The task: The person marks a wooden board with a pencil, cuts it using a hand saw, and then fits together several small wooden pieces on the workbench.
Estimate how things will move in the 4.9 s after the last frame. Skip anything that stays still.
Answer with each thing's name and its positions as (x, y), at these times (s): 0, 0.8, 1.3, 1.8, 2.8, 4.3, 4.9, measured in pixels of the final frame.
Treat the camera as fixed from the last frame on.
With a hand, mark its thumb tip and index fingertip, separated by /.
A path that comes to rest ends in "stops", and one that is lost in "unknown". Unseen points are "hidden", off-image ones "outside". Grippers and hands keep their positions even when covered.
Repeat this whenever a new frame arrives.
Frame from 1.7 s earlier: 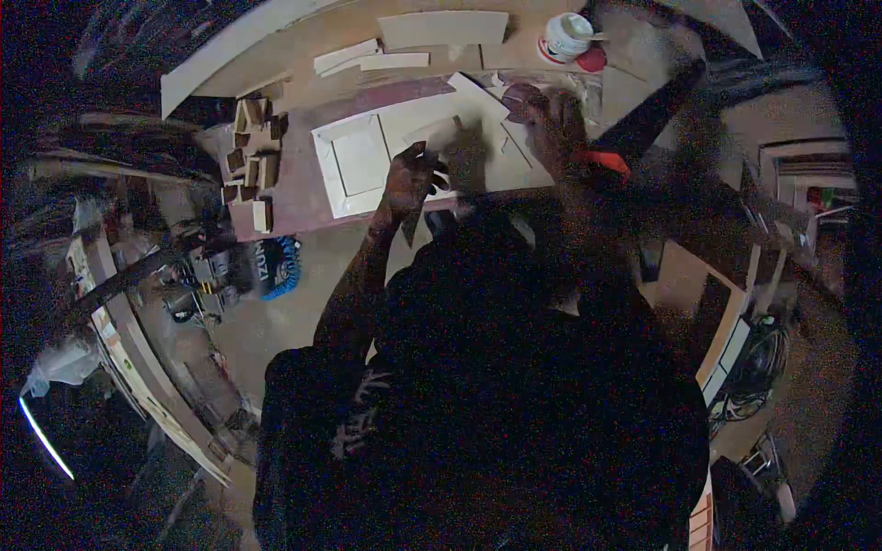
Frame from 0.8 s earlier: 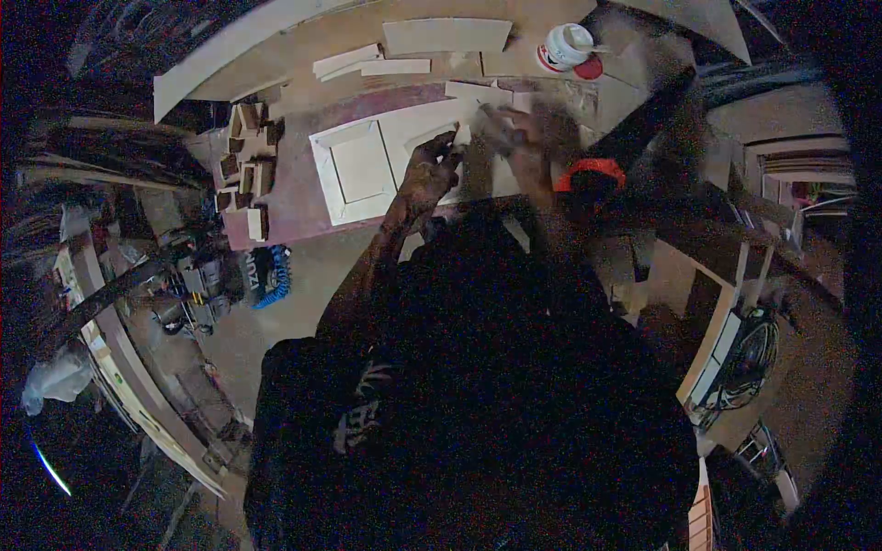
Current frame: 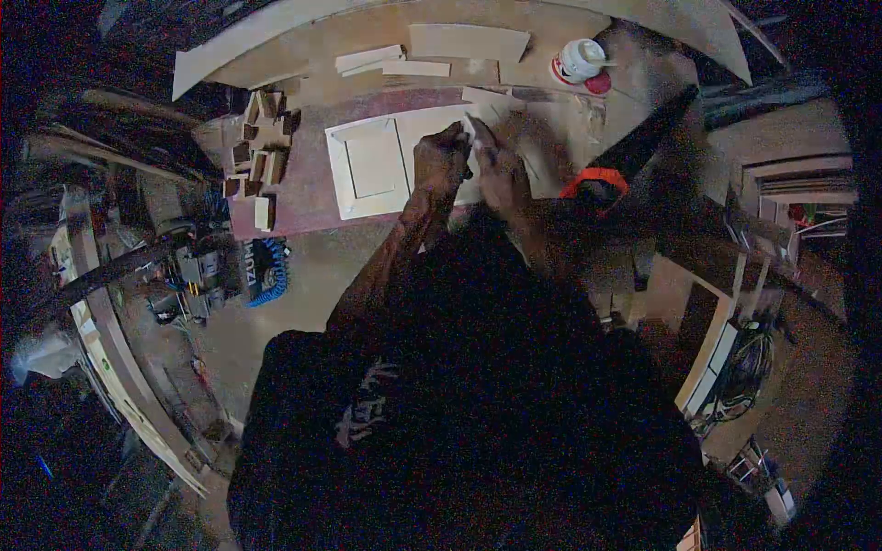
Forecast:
mitred wooden strip: (464, 145) (453, 187) (460, 151) (444, 184) (444, 175) (458, 150) (464, 140)
round sandpaper disc: (481, 135) (493, 120) (474, 126) (475, 121) (481, 147) (475, 137) (479, 126)
left hand: (468, 136)/(467, 137) (464, 133)/(466, 124) (461, 141)/(458, 125) (451, 133)/(461, 121) (408, 108)/(425, 121) (451, 157)/(456, 130) (462, 147)/(463, 124)
right hand: (477, 141)/(480, 117) (496, 122)/(494, 101) (468, 131)/(464, 117) (479, 119)/(470, 114) (486, 141)/(484, 133) (469, 143)/(469, 120) (472, 141)/(472, 117)

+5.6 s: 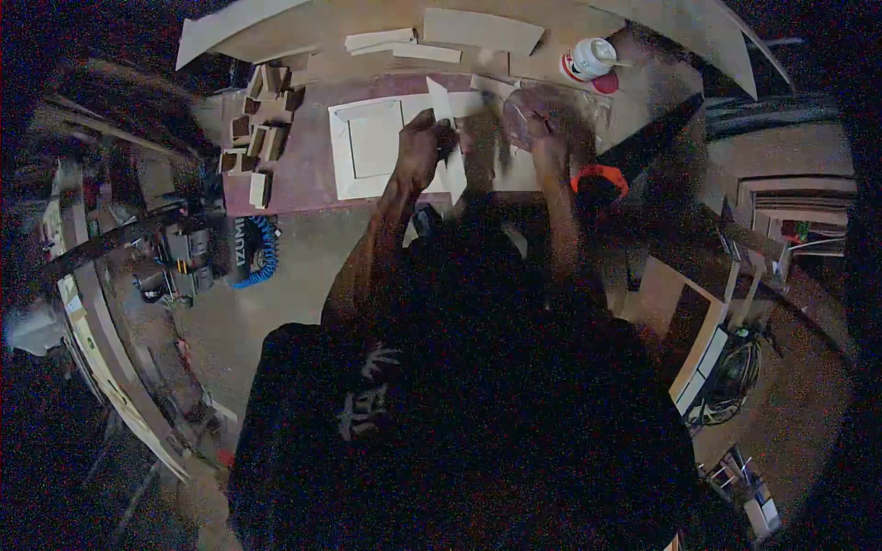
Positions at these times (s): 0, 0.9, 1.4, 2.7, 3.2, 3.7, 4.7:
mitred wooden strip: (448, 138) (413, 134) (434, 163) (449, 166) (451, 167) (457, 169) (435, 144)
round sandpaper disc: (525, 118) (557, 140) (562, 118) (550, 106) stops
short flat wooden strip: (493, 87) (493, 87) (493, 87) (473, 99) (460, 117) (451, 119) (482, 127)
left hand: (444, 124)/(451, 121) (403, 130)/(412, 124) (428, 155)/(431, 150) (446, 162)/(449, 163) (455, 162)/(446, 164) (446, 165)/(434, 169) (447, 156)/(440, 162)
right hand: (532, 116)/(532, 104) (555, 142)/(559, 127) (575, 121)/(584, 112) (488, 127)/(472, 109) (479, 127)/(461, 112) (463, 130)/(451, 111) (462, 153)/(481, 134)

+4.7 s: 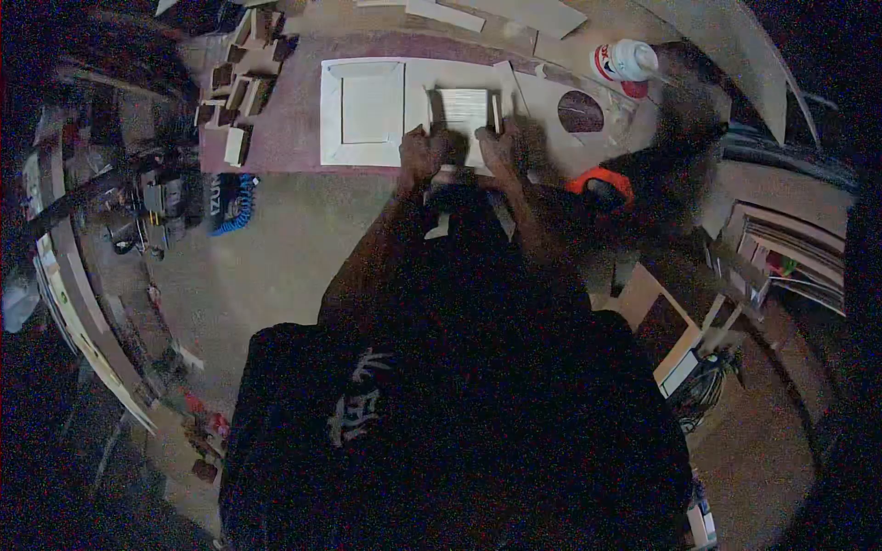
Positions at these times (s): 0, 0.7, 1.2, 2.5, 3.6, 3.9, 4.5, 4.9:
mitred wooden strip: (437, 117) (452, 117) (441, 119) (439, 112) (441, 110) (441, 110) (439, 136) (440, 139)
short flat wooden strip: (495, 110) (604, 105) (535, 108) (453, 86) (455, 84) (455, 85) hidden hidden
left hand: (449, 134)/(440, 138) (458, 126)/(443, 122) (460, 129)/(437, 119) (454, 124)/(442, 113) (458, 125)/(435, 94) (461, 120)/(434, 93) (448, 116)/(433, 109) (453, 111)/(437, 85)
right hand: (466, 132)/(490, 114) (587, 108)/(606, 109) (496, 134)/(508, 123) (461, 95)/(446, 74) (466, 93)/(453, 75) (466, 93)/(454, 75) (469, 98)/(465, 75) (468, 138)/(476, 115)

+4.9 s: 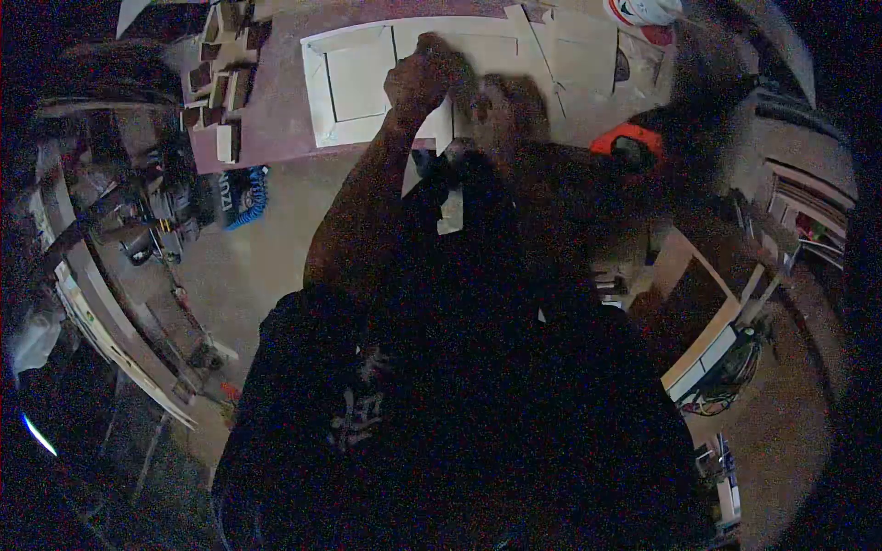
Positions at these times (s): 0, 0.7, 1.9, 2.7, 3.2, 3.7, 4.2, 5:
mitred wooden strip: (444, 103) (437, 89) (418, 53) stops
dark pencil: hidden hidden (426, 85) (399, 87) (395, 91) (396, 91) hidden hidden
left hand: (455, 71)/(432, 45) (453, 57)/(429, 33) (330, 101)/(297, 85) (340, 87)/(302, 76) (338, 88)/(303, 78) (336, 91)/(309, 88) (324, 103)/(316, 103) (322, 135)/(319, 133)
right hand: (475, 99)/(481, 72) (483, 43)/(470, 21) (417, 89)/(425, 60) (390, 95)/(407, 60) (384, 98)/(404, 62) (385, 97)/(408, 62) (398, 94)/(415, 63) (392, 116)/(394, 89)

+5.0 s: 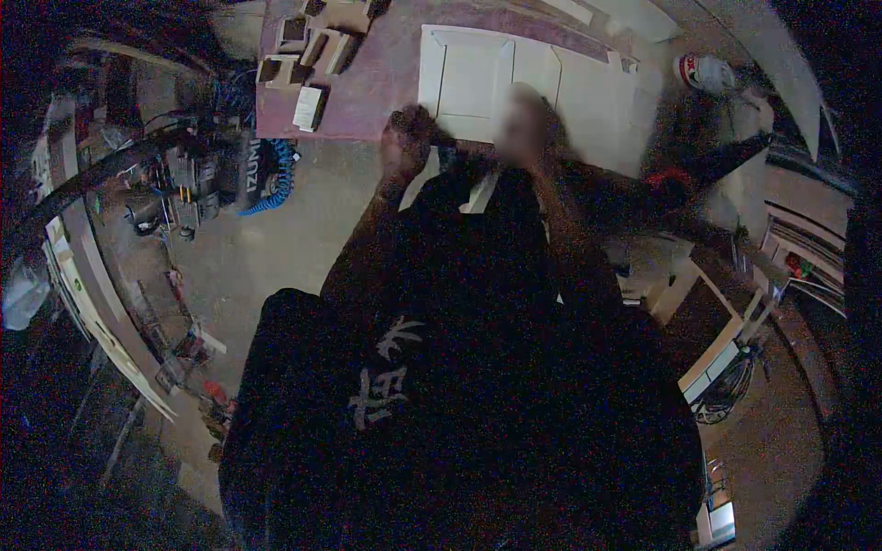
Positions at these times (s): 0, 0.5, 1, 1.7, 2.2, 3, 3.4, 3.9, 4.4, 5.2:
dark pencil: hidden hidden hidden hidden hidden hidden (501, 87) (502, 85) (513, 81) (520, 66)
left hand: (433, 122)/(426, 120) (438, 127)/(435, 122) (439, 128)/(437, 119) (441, 121)/(434, 109) (440, 121)/(433, 108) (447, 118)/(434, 102) (456, 94)/(443, 80) (449, 83)/(435, 75) (481, 68)/(472, 36) (491, 57)/(482, 35)
right hand: (509, 122)/(515, 98) (506, 137)/(516, 98) (507, 124)/(521, 96) (506, 109)/(519, 82) (508, 111)/(516, 82) (507, 91)/(523, 72) (498, 81)/(517, 63) (498, 80)/(516, 61) (508, 77)/(517, 71) (522, 68)/(524, 64)

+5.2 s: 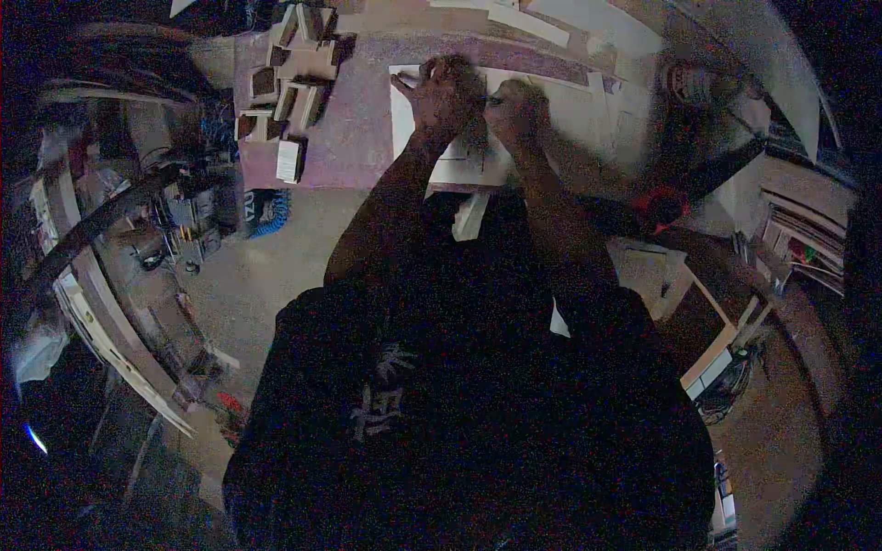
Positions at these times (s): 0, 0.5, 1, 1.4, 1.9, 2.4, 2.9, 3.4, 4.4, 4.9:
dark pencil: (493, 101) (498, 102) (495, 100) (496, 115) hidden hidden hidden hidden hidden (489, 145)
left hand: (464, 91)/(453, 68) (484, 83)/(475, 57) (482, 75)/(478, 48) (399, 144)/(388, 131) (402, 179)/(398, 168) (403, 181)/(400, 178) (408, 177)/(400, 169) (405, 146)/(391, 134) (400, 130)/(390, 122) (370, 136)/(363, 130)
right hand: (495, 103)/(497, 98) (500, 104)/(502, 96) (493, 104)/(500, 97) (491, 110)/(496, 98) (477, 186)/(487, 153) (472, 183)/(484, 153) (471, 185)/(484, 155) (479, 159)/(491, 137) (455, 152)/(469, 120) (479, 141)/(481, 140)

